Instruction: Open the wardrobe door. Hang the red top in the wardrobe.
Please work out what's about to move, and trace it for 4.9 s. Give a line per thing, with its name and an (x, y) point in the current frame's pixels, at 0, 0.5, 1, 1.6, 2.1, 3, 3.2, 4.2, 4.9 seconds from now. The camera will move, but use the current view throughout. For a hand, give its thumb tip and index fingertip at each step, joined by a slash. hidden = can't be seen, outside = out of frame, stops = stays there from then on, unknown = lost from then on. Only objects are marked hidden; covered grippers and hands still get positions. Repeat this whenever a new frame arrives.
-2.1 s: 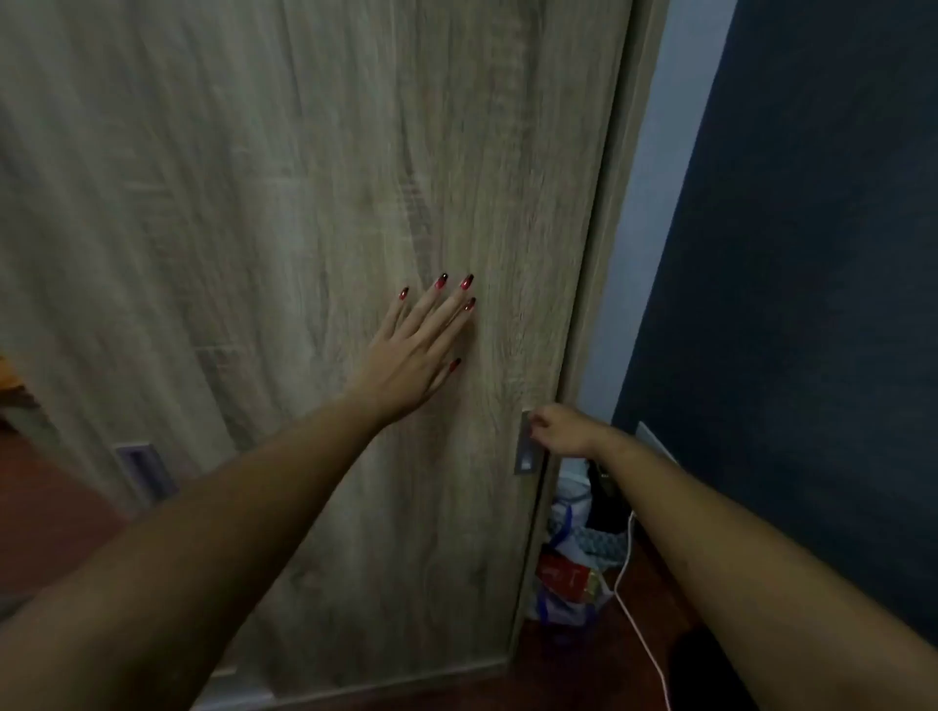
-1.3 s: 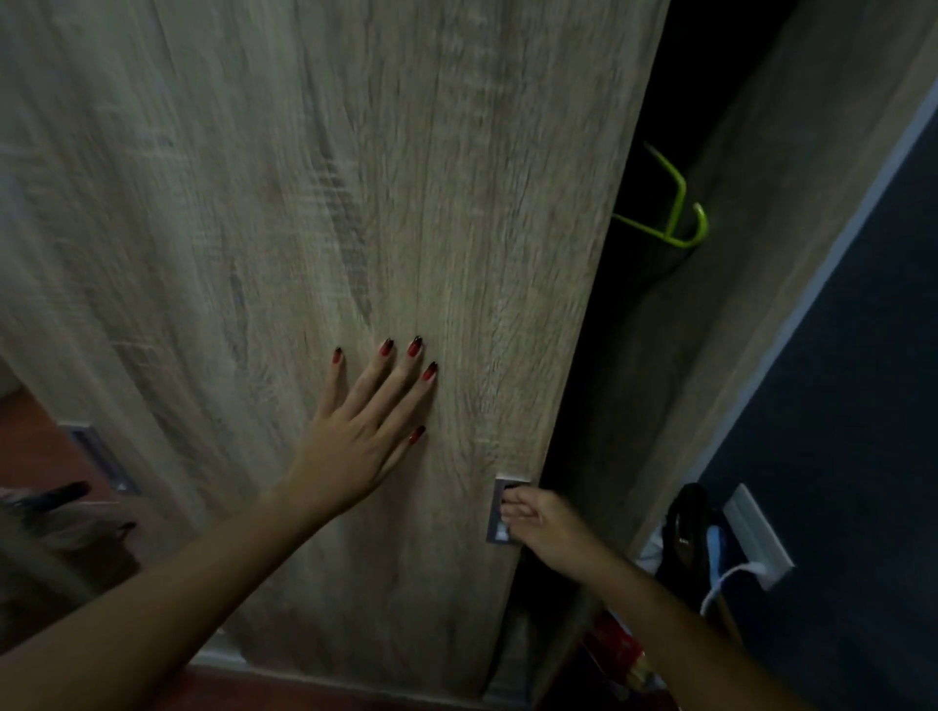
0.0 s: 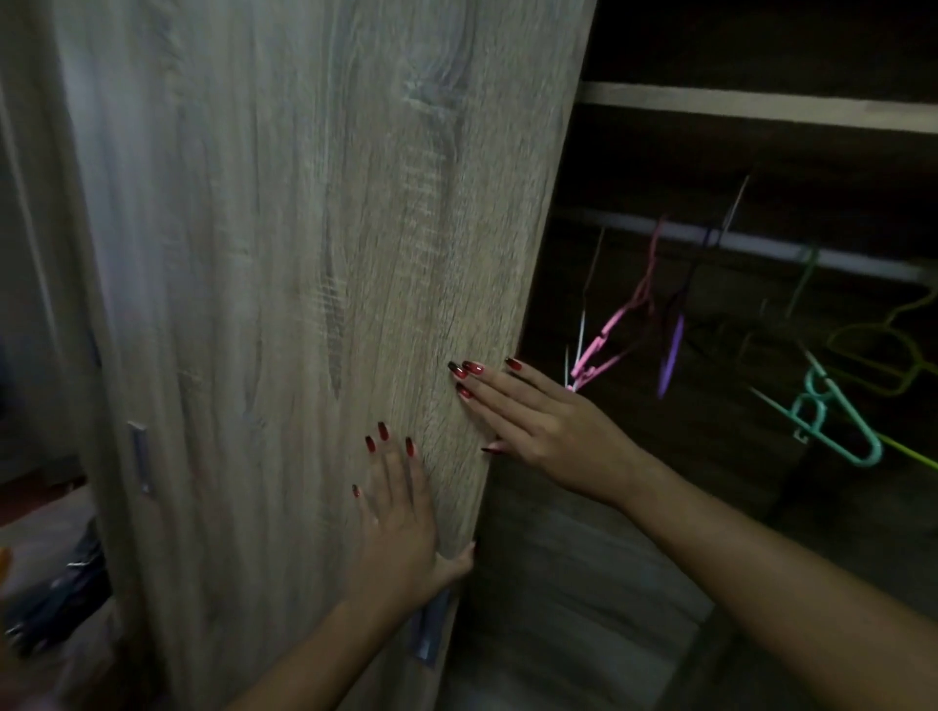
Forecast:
wooden sliding wardrobe door: (300, 323) (268, 314) (261, 309) (234, 326) (217, 242) stops
left hand: (485, 550)/(410, 442) (437, 522)/(366, 432) (411, 506)/(341, 421) (392, 500)/(330, 420) outside outside outside outside outside
right hand: (492, 429)/(470, 384) (454, 414)/(421, 379) (432, 402)/(391, 372) (412, 408)/(375, 369) (106, 467)/(116, 471) outside outside outside outside

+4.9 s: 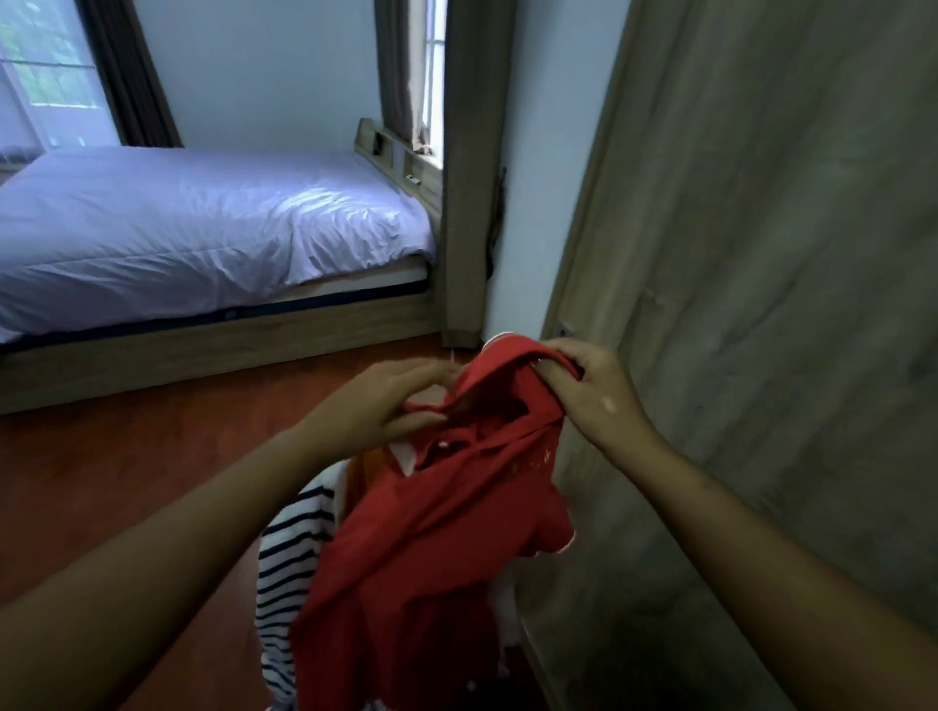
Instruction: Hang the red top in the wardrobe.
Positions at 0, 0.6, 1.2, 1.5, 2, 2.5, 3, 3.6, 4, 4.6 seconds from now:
red polo shirt: (440, 535) outside hidden outside outside outside outside outside outside outside
left hand: (448, 419)/(454, 389) outside unknown
right hand: (531, 354)/(515, 349) outside outside outside outside outside unknown

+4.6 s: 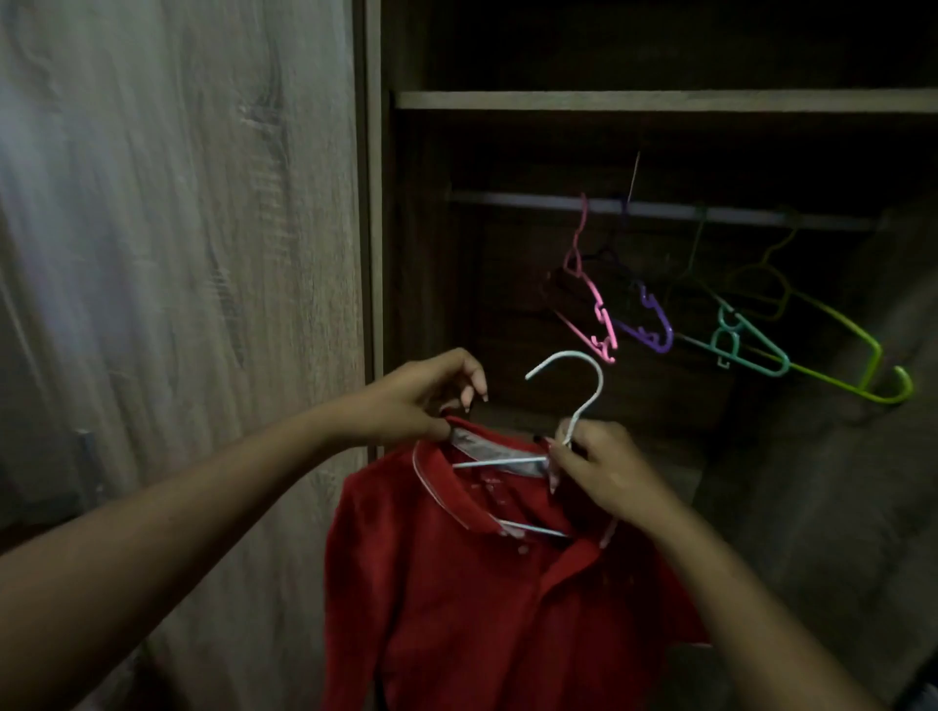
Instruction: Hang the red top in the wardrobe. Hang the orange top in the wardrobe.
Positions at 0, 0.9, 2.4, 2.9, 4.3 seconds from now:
red polo shirt: (498, 594) (533, 600) (620, 499) (491, 411) hidden
white wire hanger: (542, 469) (542, 444) (528, 313) (503, 229) hidden
left hand: (445, 430)/(482, 395) (435, 390)/(442, 404) (470, 331)/(475, 325) (382, 311)/(394, 300) outside
right hand: (543, 450)/(555, 474) (535, 400)/(542, 429) (656, 350)/(622, 350) (505, 270)/(497, 272) outside

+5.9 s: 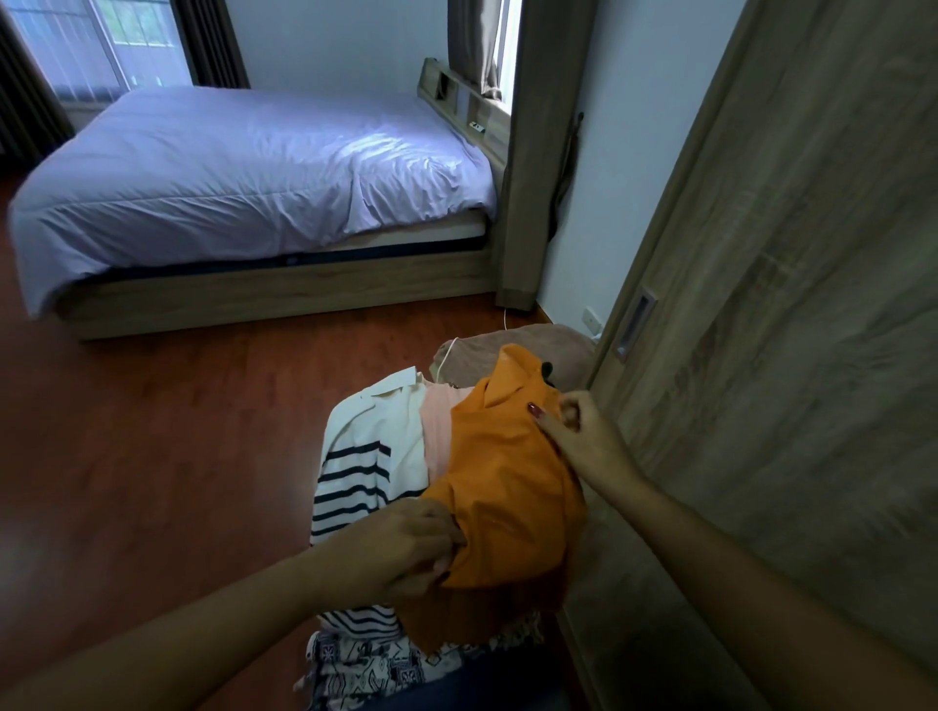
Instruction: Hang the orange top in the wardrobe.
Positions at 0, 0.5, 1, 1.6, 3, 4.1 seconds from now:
orange T-shirt: (498, 491) (653, 559) hidden hidden hidden hidden
right hand: (533, 407)/(544, 405) (717, 351)/(687, 358) unknown

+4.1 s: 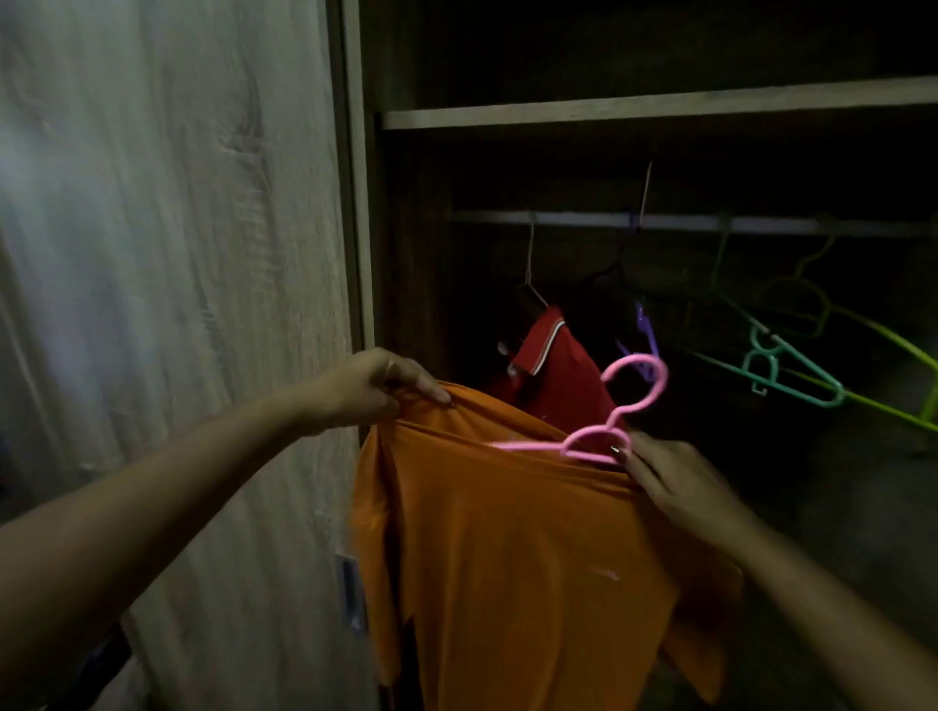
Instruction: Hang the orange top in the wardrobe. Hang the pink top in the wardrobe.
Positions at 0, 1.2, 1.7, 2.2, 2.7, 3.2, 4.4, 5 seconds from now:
red polo shirt: (557, 374) (557, 374) (489, 429) (458, 455) (457, 458) (462, 447) stops
orange T-shirt: (528, 564) hidden hidden (597, 458) (536, 483) (628, 432) stops
pink plastic hanger: (594, 443) hidden hidden (611, 254) (574, 290) hidden hidden hidden

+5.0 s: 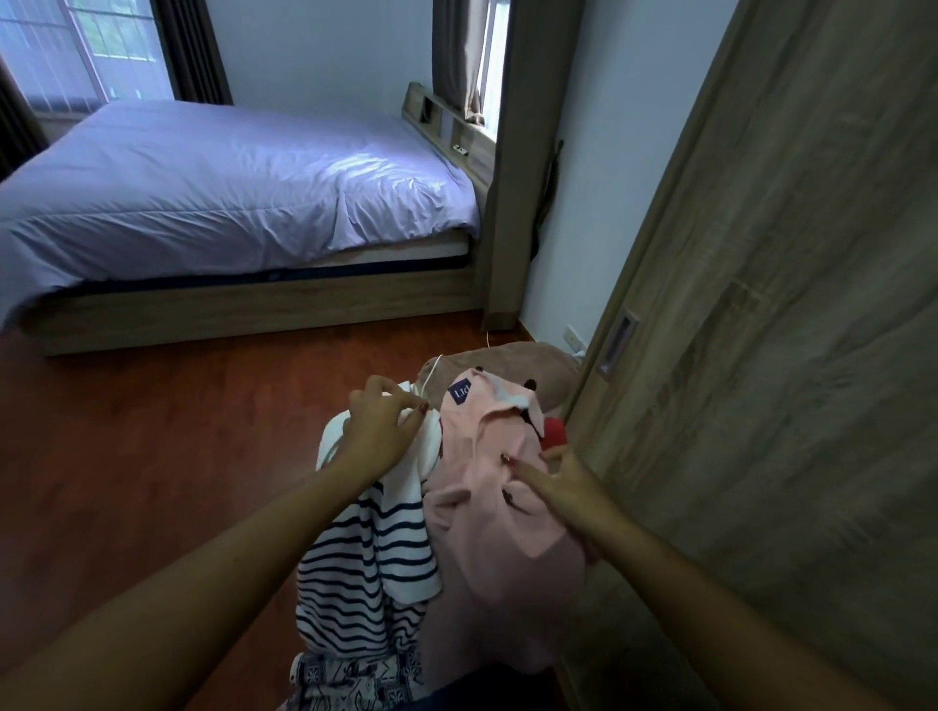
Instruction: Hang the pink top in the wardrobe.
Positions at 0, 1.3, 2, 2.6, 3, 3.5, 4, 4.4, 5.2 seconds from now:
left hand: (417, 407)/(423, 403) outside unknown
right hand: (507, 457)/(527, 457) outside unknown

